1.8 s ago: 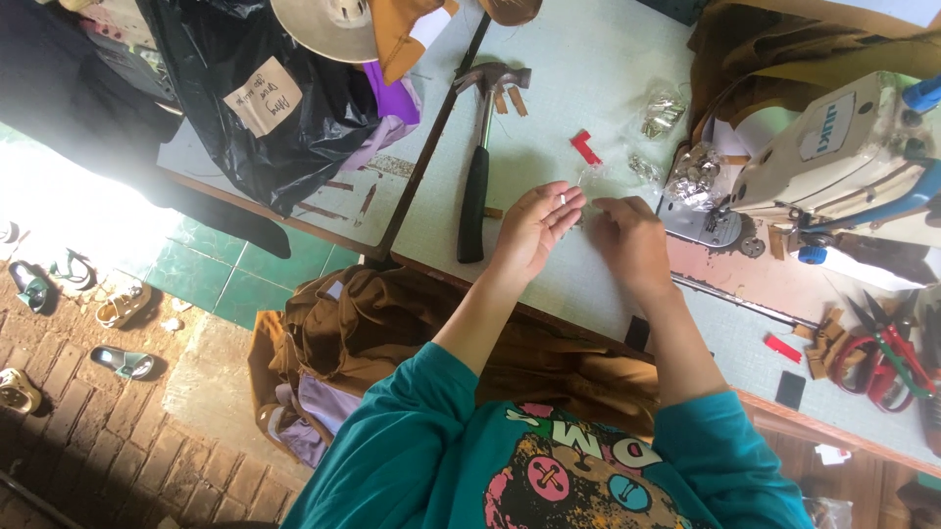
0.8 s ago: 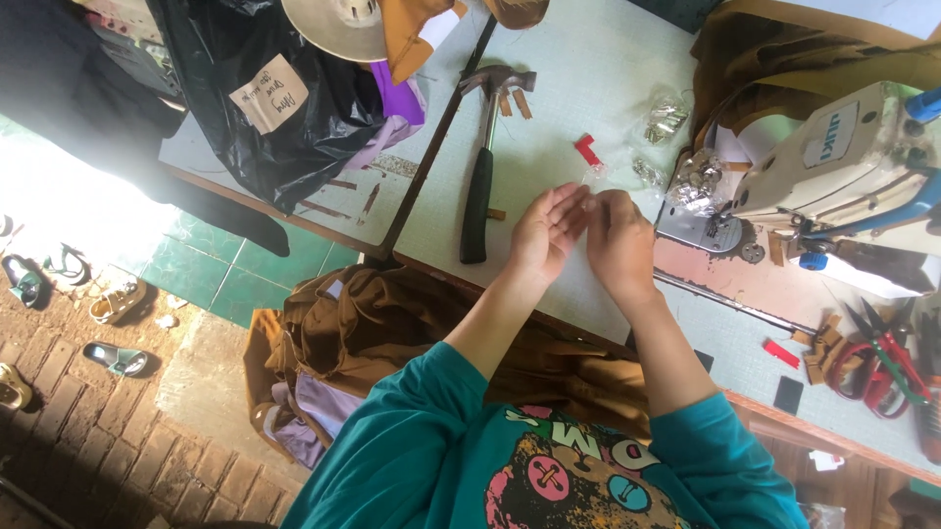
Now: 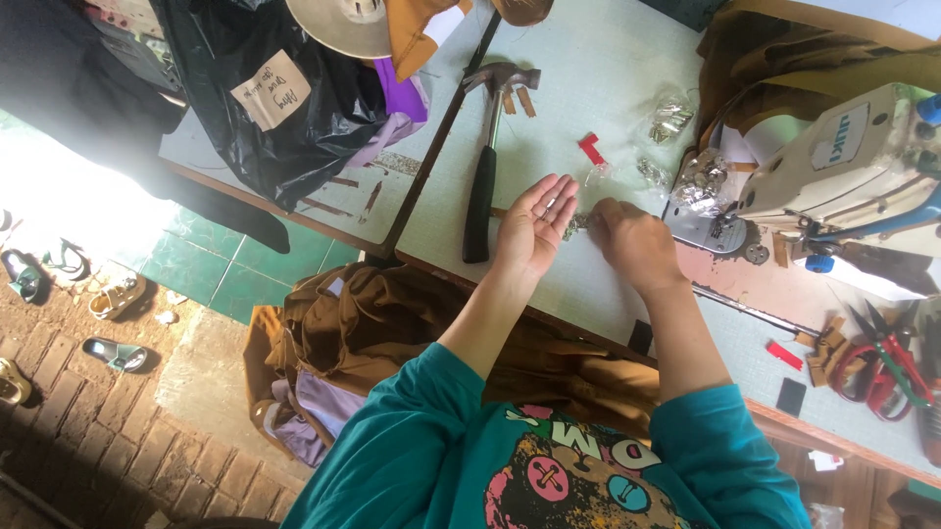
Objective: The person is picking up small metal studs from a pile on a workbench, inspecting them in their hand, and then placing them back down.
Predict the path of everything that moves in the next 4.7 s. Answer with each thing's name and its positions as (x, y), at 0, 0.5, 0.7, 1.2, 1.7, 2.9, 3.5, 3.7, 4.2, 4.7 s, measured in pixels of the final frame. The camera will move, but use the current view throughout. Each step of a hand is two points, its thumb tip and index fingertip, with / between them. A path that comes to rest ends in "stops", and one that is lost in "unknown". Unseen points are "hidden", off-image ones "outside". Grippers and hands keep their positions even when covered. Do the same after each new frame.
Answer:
handful of small metal studs: (551, 209) (546, 212) (544, 212) (542, 212) hidden (568, 226) (561, 217) (545, 210) (544, 213) (575, 218)
left hand: (546, 187)/(555, 175) (541, 186)/(551, 176) (539, 187)/(550, 177) (536, 187)/(547, 178) (562, 196)/(568, 186) (564, 190)/(588, 181) (544, 189)/(570, 179) (540, 190)/(547, 171) (539, 188)/(551, 172) (559, 183)/(586, 173)
right hand: (602, 218)/(600, 216) (595, 223)/(591, 217) (594, 223)/(593, 221) (596, 221)/(595, 219) (609, 211)/(601, 215) (611, 199)/(605, 201) (590, 194)/(581, 201) (616, 211)/(606, 209) (600, 232)/(597, 233) (622, 203)/(611, 186)

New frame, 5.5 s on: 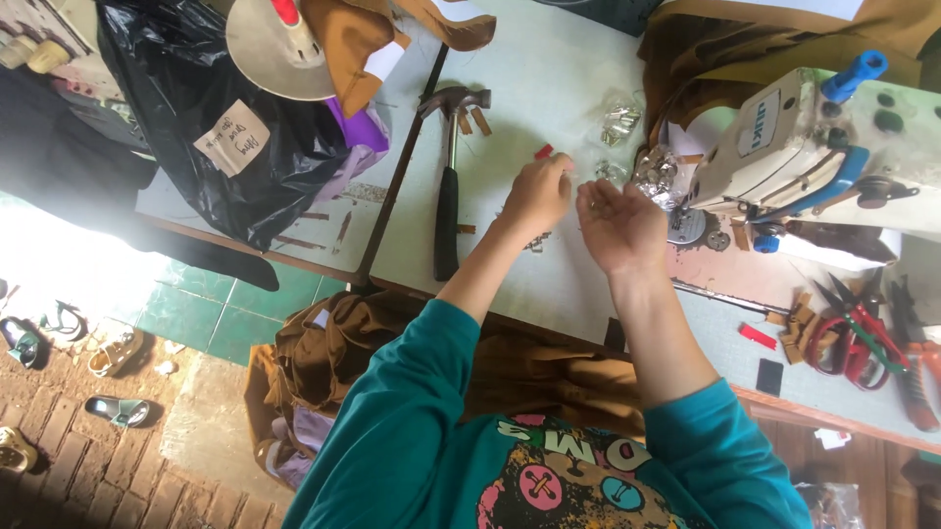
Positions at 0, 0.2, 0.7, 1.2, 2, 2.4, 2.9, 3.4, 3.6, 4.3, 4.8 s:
handful of small metal studs: (607, 215) (620, 192) hidden hidden hidden hidden hidden hidden hidden hidden hidden
handful of small metal studs: hidden hidden hidden hidden (502, 222) (496, 229) (505, 234) (509, 234) (513, 234) (545, 238) (538, 233)
left hand: (565, 181)/(572, 171) (577, 178)/(582, 170) (577, 177)/(580, 168) (508, 229)/(515, 210) (484, 195)/(515, 180) (478, 200)/(507, 187) (503, 202)/(516, 192) (507, 207)/(521, 196) (512, 207)/(526, 196) (530, 207)/(560, 199) (515, 205)/(548, 197)
right hand: (632, 188)/(605, 182) (657, 166)/(624, 176) (645, 163)/(623, 154) (542, 224)/(538, 214) (549, 228)/(543, 221) (549, 238)/(547, 237) (580, 221)/(578, 220) (570, 240)/(565, 238) (577, 229)/(571, 228) (557, 225)/(553, 218) (559, 220)/(549, 206)

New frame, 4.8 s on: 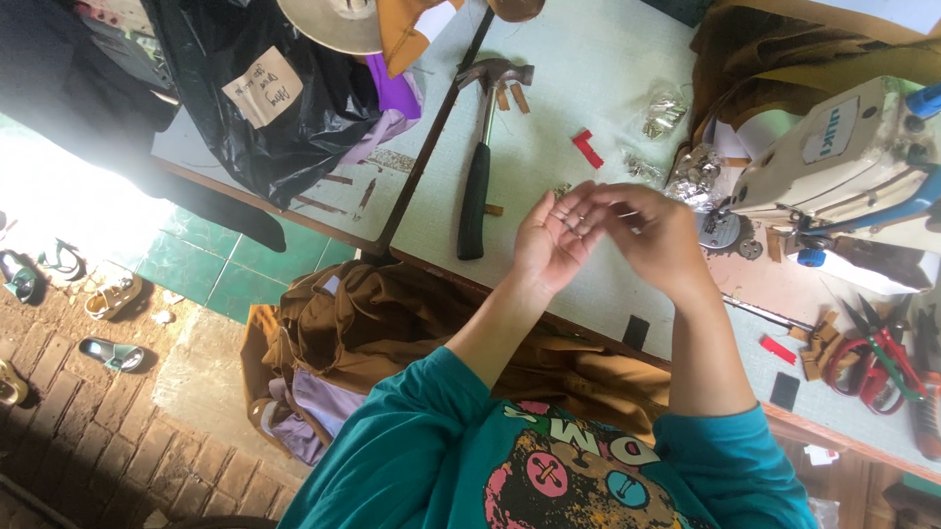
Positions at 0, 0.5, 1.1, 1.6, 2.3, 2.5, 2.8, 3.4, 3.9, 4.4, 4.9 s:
handful of small metal studs: (569, 222) (543, 219) (548, 217) (542, 215) (551, 220) (555, 221) (565, 227) hidden hidden (650, 180) hidden
left hand: (549, 191)/(585, 185) (537, 194)/(550, 173) (529, 192)/(556, 177) (522, 188)/(549, 176) (530, 192)/(558, 181) (535, 194)/(563, 183) (548, 196)/(575, 185) (655, 226)/(661, 218) (604, 178)/(610, 172) (607, 174)/(613, 167) (607, 169)/(613, 161)
right hand: (600, 211)/(591, 195) (593, 240)/(594, 238) (609, 211)/(605, 207) (594, 232)/(593, 220) (614, 232)/(609, 234) (618, 229)/(610, 231) (593, 213)/(584, 212) (647, 217)/(623, 209) (694, 172)/(653, 176) (716, 140)/(661, 168) (702, 149)/(660, 157)

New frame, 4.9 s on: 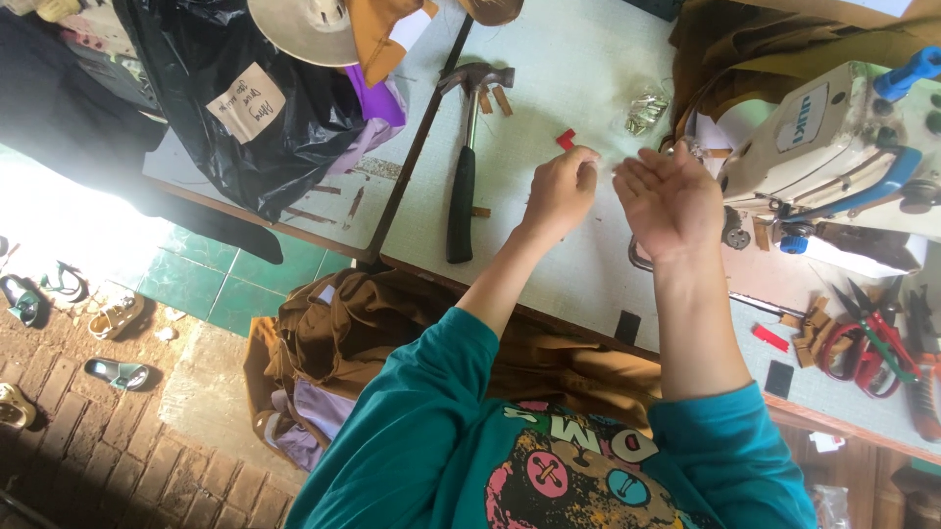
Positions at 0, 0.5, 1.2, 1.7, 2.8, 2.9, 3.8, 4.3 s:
handful of small metal studs: hidden hidden (527, 242) (532, 243) (560, 237) (558, 237) (537, 230) (526, 226)
left hand: (590, 167)/(596, 159) (533, 205)/(536, 191) (526, 211)/(540, 197) (536, 218)/(545, 201) (569, 213)/(570, 203) (564, 211)/(568, 203) (579, 215)/(571, 204) (527, 198)/(533, 189)
right hand: (682, 143)/(643, 152) (580, 225)/(581, 222) (586, 210)/(582, 203) (581, 210)/(582, 211) (591, 210)/(588, 215) (592, 210)/(589, 214) (593, 211)/(591, 214) (593, 207)/(591, 201)

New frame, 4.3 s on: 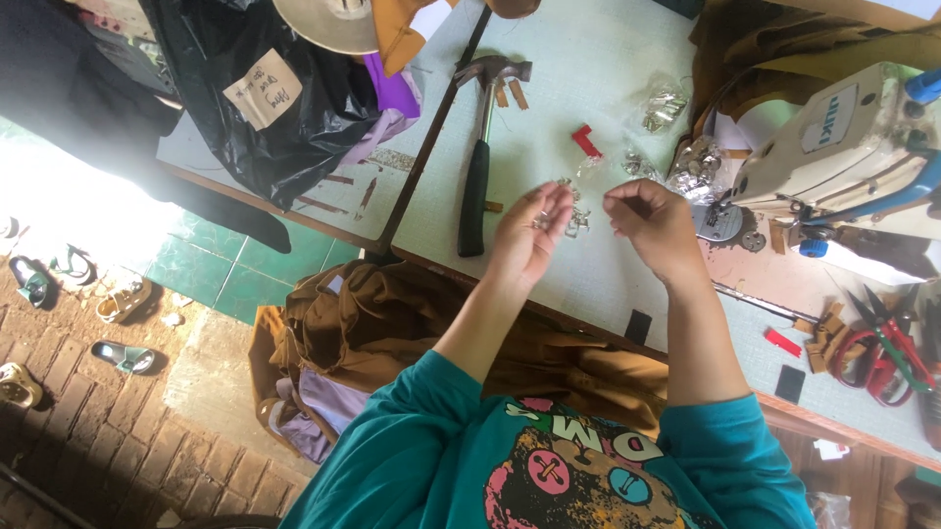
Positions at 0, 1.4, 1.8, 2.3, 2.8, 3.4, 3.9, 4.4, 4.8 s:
handful of small metal studs: (541, 222) (568, 232) (570, 231) (561, 220) (604, 204) (648, 188) hidden hidden hidden
left hand: (544, 193)/(549, 185) (559, 197)/(583, 194) (553, 196)/(579, 191) (547, 184)/(565, 181) (661, 215)/(679, 204) (600, 163)/(604, 162) (605, 161)/(609, 157) (557, 176)/(555, 160) (544, 196)/(564, 188)
right hand: (610, 204)/(609, 199) (590, 228)/(588, 215) (588, 219)/(588, 206) (601, 229)/(594, 226) (642, 197)/(615, 185) (690, 162)/(656, 171) (701, 146)/(657, 161) (603, 213)/(600, 203) (592, 201)/(590, 202)

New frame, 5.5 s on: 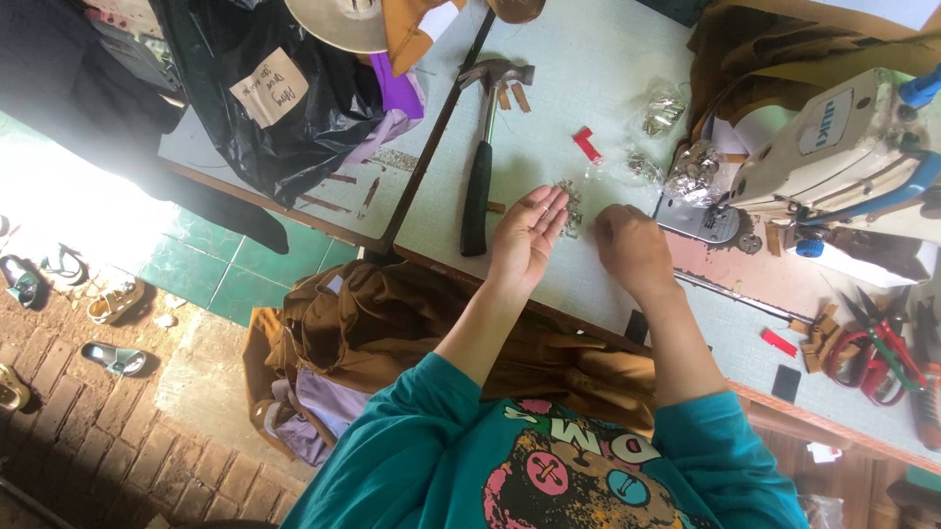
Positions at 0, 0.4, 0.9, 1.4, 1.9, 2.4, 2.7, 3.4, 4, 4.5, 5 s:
left hand: (542, 204)/(546, 187) (535, 199)/(545, 189) (533, 203)/(537, 184) (539, 197)/(552, 186) (546, 205)/(553, 188) (533, 197)/(548, 185) (525, 195)/(545, 182) (527, 192)/(547, 181) (533, 202)/(540, 181) (545, 206)/(542, 178) (527, 193)/(549, 176)
right hand: (607, 225)/(603, 224) (572, 212)/(565, 203) (586, 215)/(580, 213) (589, 213)/(586, 207) (604, 210)/(598, 204) (591, 211)/(584, 207) (586, 213)/(581, 208) (585, 196)/(581, 190) (597, 208)/(592, 208) stops

